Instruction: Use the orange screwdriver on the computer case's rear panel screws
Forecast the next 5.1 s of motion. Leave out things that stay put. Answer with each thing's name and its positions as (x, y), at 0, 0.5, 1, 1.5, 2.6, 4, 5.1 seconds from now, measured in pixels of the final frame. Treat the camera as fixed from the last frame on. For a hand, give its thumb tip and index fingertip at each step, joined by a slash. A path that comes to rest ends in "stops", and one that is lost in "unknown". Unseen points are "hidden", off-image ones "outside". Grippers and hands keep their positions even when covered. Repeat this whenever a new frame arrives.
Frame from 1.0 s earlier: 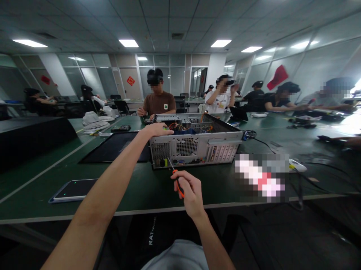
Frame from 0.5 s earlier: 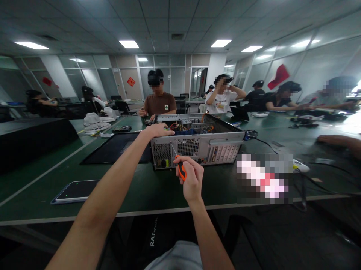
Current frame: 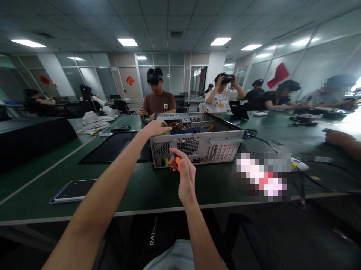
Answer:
left hand: (171, 128)/(168, 127) (163, 140)/(166, 128) (173, 142)/(180, 130) (172, 142)/(168, 121) (173, 143)/(181, 134) stops
right hand: (182, 157)/(170, 152) (180, 163)/(184, 161) (171, 166)/(178, 158) (169, 170)/(174, 159) (170, 171)/(179, 159) (163, 175)/(173, 163) (167, 175)/(167, 165)

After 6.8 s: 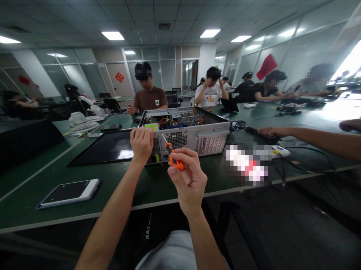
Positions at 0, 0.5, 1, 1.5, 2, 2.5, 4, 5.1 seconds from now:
orange and black screwdriver: (171, 152) (168, 151) (182, 145) (186, 150) (185, 151) (184, 150) (182, 151) (186, 151)
left hand: (152, 132)/(154, 130) (146, 129)/(148, 133) (155, 141)/(157, 138) (161, 168)/(156, 166) (160, 164)/(160, 166) (159, 166)/(160, 166) (163, 169)/(164, 170) (175, 167)/(178, 166)
right hand: (169, 166)/(170, 157) (166, 164)/(167, 155) (192, 156)/(193, 153) (191, 159)/(194, 158) (190, 159)/(194, 158) (189, 160)/(193, 158) (188, 161)/(191, 159) (191, 161)/(195, 159)

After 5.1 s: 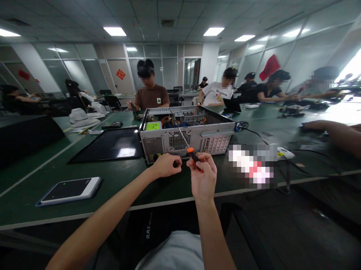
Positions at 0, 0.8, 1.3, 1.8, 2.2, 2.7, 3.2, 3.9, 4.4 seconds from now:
orange and black screwdriver: (191, 151) (187, 152) (177, 155) (175, 155) (176, 155) (166, 164) (146, 174) stops
left hand: (178, 166)/(180, 166) (180, 166)/(181, 167) (179, 167)/(178, 168) (180, 169)/(179, 170) (182, 169)/(180, 168) (157, 163)/(149, 162) (151, 165)/(140, 167) (153, 163)/(142, 165) (151, 160)/(146, 162)
right hand: (196, 162)/(200, 160) (192, 162)/(196, 160) (184, 165)/(186, 162) (183, 166)/(186, 163) (183, 166)/(185, 163) (167, 170)/(168, 170) (145, 187)/(140, 185) (144, 188)/(138, 183) (139, 185)/(137, 182)

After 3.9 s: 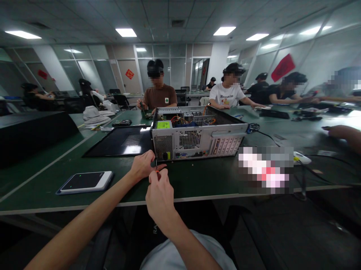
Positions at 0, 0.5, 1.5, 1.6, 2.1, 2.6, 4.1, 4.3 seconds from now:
orange and black screwdriver: (156, 171) (155, 171) (151, 179) (150, 179) (147, 179) (146, 177) (147, 179) (148, 180)
left hand: (163, 161)/(152, 163) (161, 158)/(156, 160) (160, 157)/(171, 149) stops
right hand: (154, 185)/(148, 179) (149, 181)/(147, 178) (136, 185)/(146, 182) (134, 188)/(144, 182) (134, 194)/(142, 188) (137, 195)/(137, 187) (140, 195)/(138, 181) (138, 195)/(140, 184)

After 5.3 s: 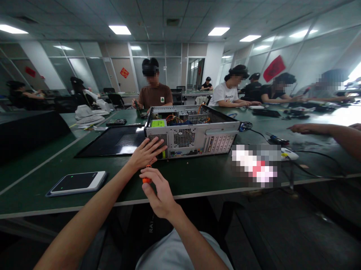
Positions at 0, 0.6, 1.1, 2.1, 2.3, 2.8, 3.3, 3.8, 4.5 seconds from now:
orange and black screwdriver: (147, 173) (184, 163) (189, 168) (189, 168) (188, 168) (189, 168) (187, 167) (192, 154) (187, 155)
left hand: (154, 156)/(166, 147) (155, 155)/(165, 148) (152, 167)/(155, 167) (178, 168)/(178, 168) (176, 164)/(177, 165) (168, 158)/(171, 158) (169, 157)/(176, 151) (167, 156)/(172, 147) (168, 155)/(171, 147)
right hand: (144, 184)/(138, 179) (204, 158)/(199, 156) (202, 157)/(198, 157) (202, 158)/(198, 157) (202, 158)/(198, 157) (203, 159)/(199, 157) (203, 158)/(199, 156) (216, 156)/(208, 153) (209, 157)/(201, 153)

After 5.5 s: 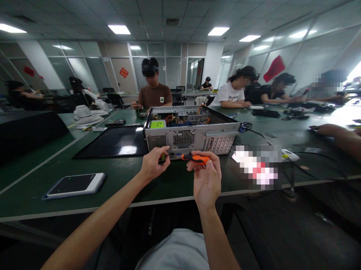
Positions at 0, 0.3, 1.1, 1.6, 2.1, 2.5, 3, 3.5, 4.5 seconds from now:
orange and black screwdriver: (187, 157) (187, 157) (186, 157) (183, 156) (179, 157) (176, 151) (173, 150) (173, 149) (169, 153)
left hand: (167, 155)/(169, 147) (166, 155)/(168, 147) (165, 155)/(166, 147) (163, 153)/(163, 146) (164, 150)/(164, 142) (164, 140)/(168, 130) (166, 136)/(168, 126) (154, 132)/(158, 117) (171, 126)/(165, 120)
right hand: (210, 160)/(202, 156) (209, 159)/(201, 155) (206, 161)/(202, 157) (203, 161)/(198, 155) (193, 166)/(191, 156) (185, 164)/(182, 157) (177, 163)/(175, 156) (177, 163)/(174, 156) (166, 164)/(168, 154)

